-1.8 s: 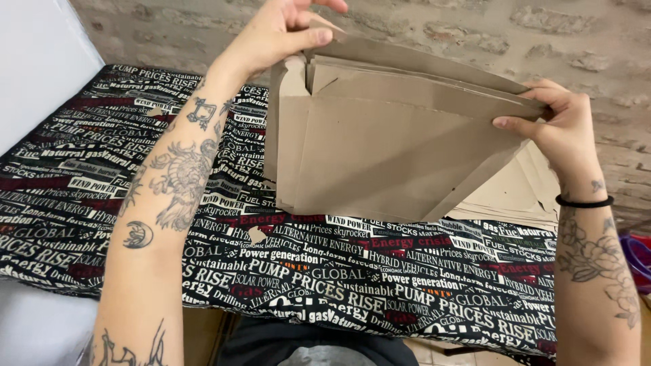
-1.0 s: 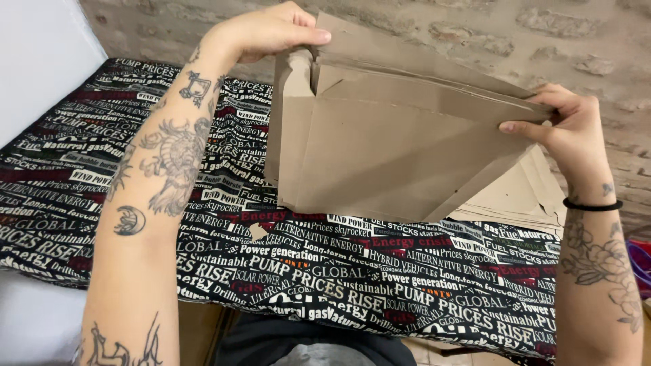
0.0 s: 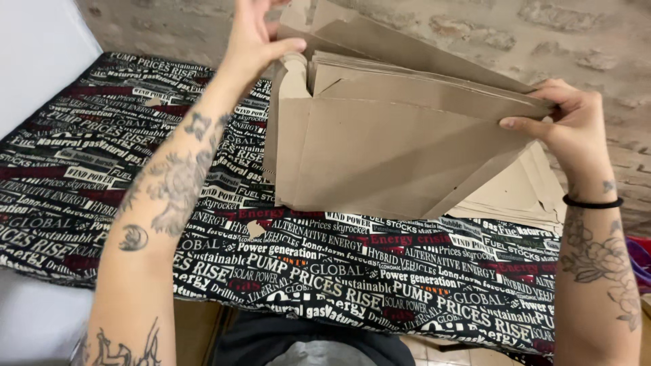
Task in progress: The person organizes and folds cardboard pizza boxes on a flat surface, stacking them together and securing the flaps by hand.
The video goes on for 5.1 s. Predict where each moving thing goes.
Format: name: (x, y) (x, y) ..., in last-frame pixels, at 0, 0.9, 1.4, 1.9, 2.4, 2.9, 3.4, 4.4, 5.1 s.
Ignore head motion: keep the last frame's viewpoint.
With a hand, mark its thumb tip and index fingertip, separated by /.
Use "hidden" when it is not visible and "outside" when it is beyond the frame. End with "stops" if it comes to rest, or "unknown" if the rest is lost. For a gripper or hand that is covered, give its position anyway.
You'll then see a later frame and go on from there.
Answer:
stack of flat cardboard pizza box blanks: (395, 137) (395, 137) (395, 139) (395, 134) (385, 148) (381, 155) (340, 211) (345, 136) (349, 129)
left hand: (310, 51)/outside (288, 138)/(289, 141) (283, 135)/(279, 148) (315, 166)/(290, 122) (311, 176)/(301, 154) (309, 134)/(297, 131) (256, 213)/(264, 213) (283, 148)/(274, 142) (299, 176)/(283, 133)
right hand: (500, 126)/(517, 113) (500, 122)/(515, 106) (502, 119)/(516, 103) (505, 108)/(578, 77) (443, 192)/(456, 180) (459, 155)/(488, 146) (405, 247)/(412, 229) (408, 172)/(429, 159) (507, 203)/(499, 218)

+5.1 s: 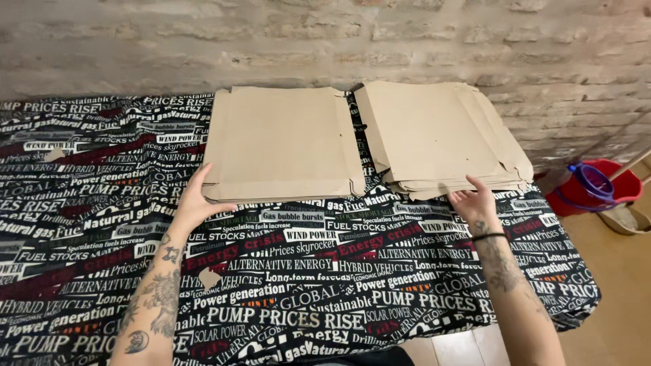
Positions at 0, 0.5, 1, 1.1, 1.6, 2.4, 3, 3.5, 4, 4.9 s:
stack of flat cardboard pizza box blanks: (439, 137) (439, 137) (439, 137) (439, 136) (440, 130) (419, 198) (325, 277) (342, 148) (335, 157) (375, 129)
left hand: (239, 209)/(211, 163) (239, 210)/(213, 164) (232, 214)/(202, 176) (231, 214)/(201, 177) (232, 214)/(204, 179) (243, 186)/(295, 187) (254, 287)/(239, 258) (244, 220)/(216, 194) (248, 235)/(226, 214) (296, 273)/(295, 261)
right hand: (465, 177)/(461, 190) (457, 163)/(471, 181) (475, 160)/(471, 179) (472, 157)/(468, 176) (450, 148)/(455, 156) (492, 244)/(484, 230) (379, 262)/(395, 232) (412, 214)/(444, 193) (384, 214)/(413, 190) (397, 250)/(422, 222)

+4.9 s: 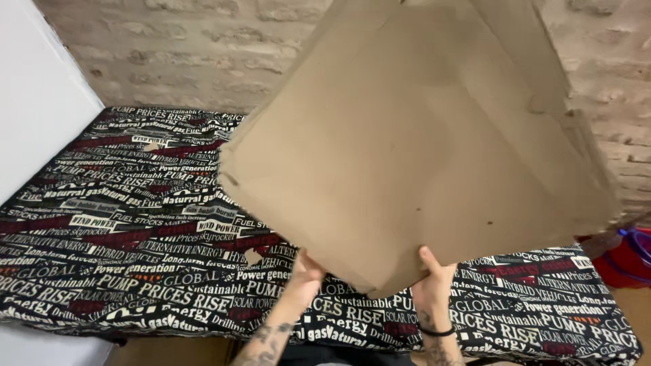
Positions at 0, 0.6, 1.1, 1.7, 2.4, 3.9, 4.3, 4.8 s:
stack of flat cardboard pizza box blanks: (412, 142) (348, 250) (341, 278) (332, 285) (340, 264) (459, 189) (468, 176) (469, 165)
left hand: (328, 262)/(327, 253) (263, 265)/(250, 251) (262, 277)/(258, 257) (234, 288)/(242, 272) (266, 280)/(265, 262) (408, 202)/(402, 201) (430, 180)/(419, 176) (365, 167)/(365, 165)
right hand: (422, 249)/(448, 231) (488, 287)/(443, 251) (437, 325)/(420, 294) (442, 343)/(434, 337) (417, 285)/(411, 279) (516, 240)/(511, 222) (469, 204)/(482, 208) (474, 207)/(470, 214)

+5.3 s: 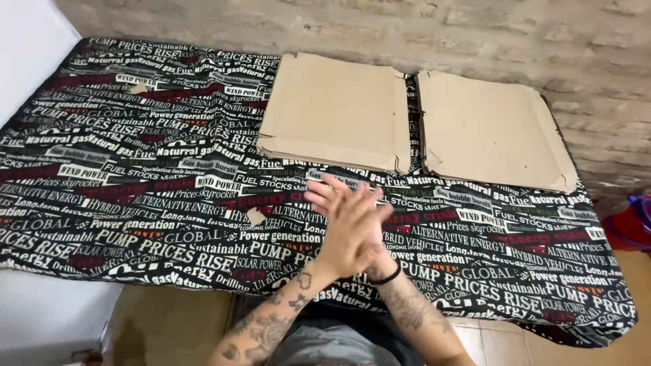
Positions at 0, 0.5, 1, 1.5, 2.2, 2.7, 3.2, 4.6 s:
single cardboard pizza box blank: hidden hidden hidden (342, 102) (343, 99) (380, 108) (329, 183) (335, 206)
left hand: (382, 237)/(391, 204) (294, 155)/(256, 123) (292, 153)/(258, 125) (312, 138)/(283, 111) (278, 109)/(256, 90) (301, 165)/(298, 144) (252, 194)/(257, 194) (288, 195)/(277, 172)
right hand: (356, 185)/(333, 184) (382, 170)/(405, 143) (381, 159)/(408, 131) (401, 135)/(408, 118) (405, 125)/(414, 120) (407, 166)/(394, 157) (313, 310)/(305, 283) (373, 208)/(378, 184)

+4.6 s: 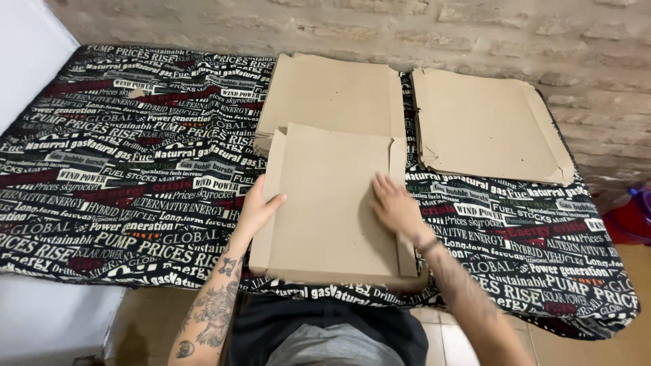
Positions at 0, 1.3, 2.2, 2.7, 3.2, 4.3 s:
single cardboard pizza box blank: (334, 205) (342, 240) (350, 240) (362, 244) (345, 224) (416, 231)
left hand: (286, 195)/(274, 173) (280, 194)/(268, 168) (297, 194)/(272, 159) (320, 296)/(331, 261) (235, 284)/(256, 253) (298, 224)/(307, 227)
right hand: (371, 206)/(376, 182) (345, 192)/(353, 170) (362, 335)/(340, 287) (350, 325)/(340, 298) (341, 293)/(335, 275) (419, 261)/(430, 260)

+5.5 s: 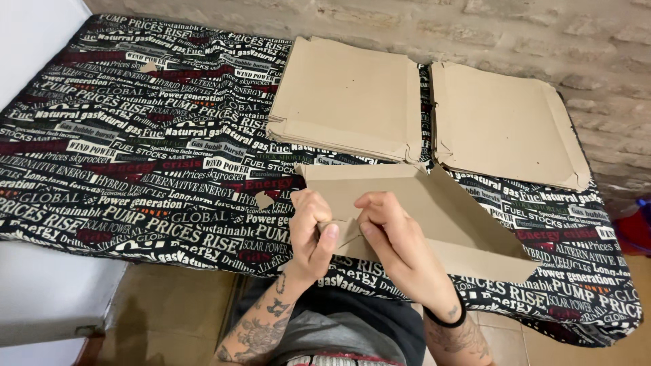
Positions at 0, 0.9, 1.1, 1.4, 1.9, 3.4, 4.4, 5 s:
single cardboard pizza box blank: (412, 219) (408, 216) (430, 227) (446, 252) (415, 223) (379, 227) (383, 174) (386, 177)
left hand: (329, 222)/(323, 232) (332, 226)/(332, 245) (300, 215)/(296, 239) (304, 191)/(301, 205) (335, 251)/(333, 240) (292, 288)/(298, 290) (319, 242)/(320, 239) (330, 244)/(329, 239)
right hand: (366, 224)/(359, 209) (428, 258)/(435, 231) (475, 255)/(568, 245) (531, 281)/(582, 239) (419, 261)/(432, 234) (469, 273)/(453, 253) (360, 238)/(366, 239) (368, 242)/(372, 241)

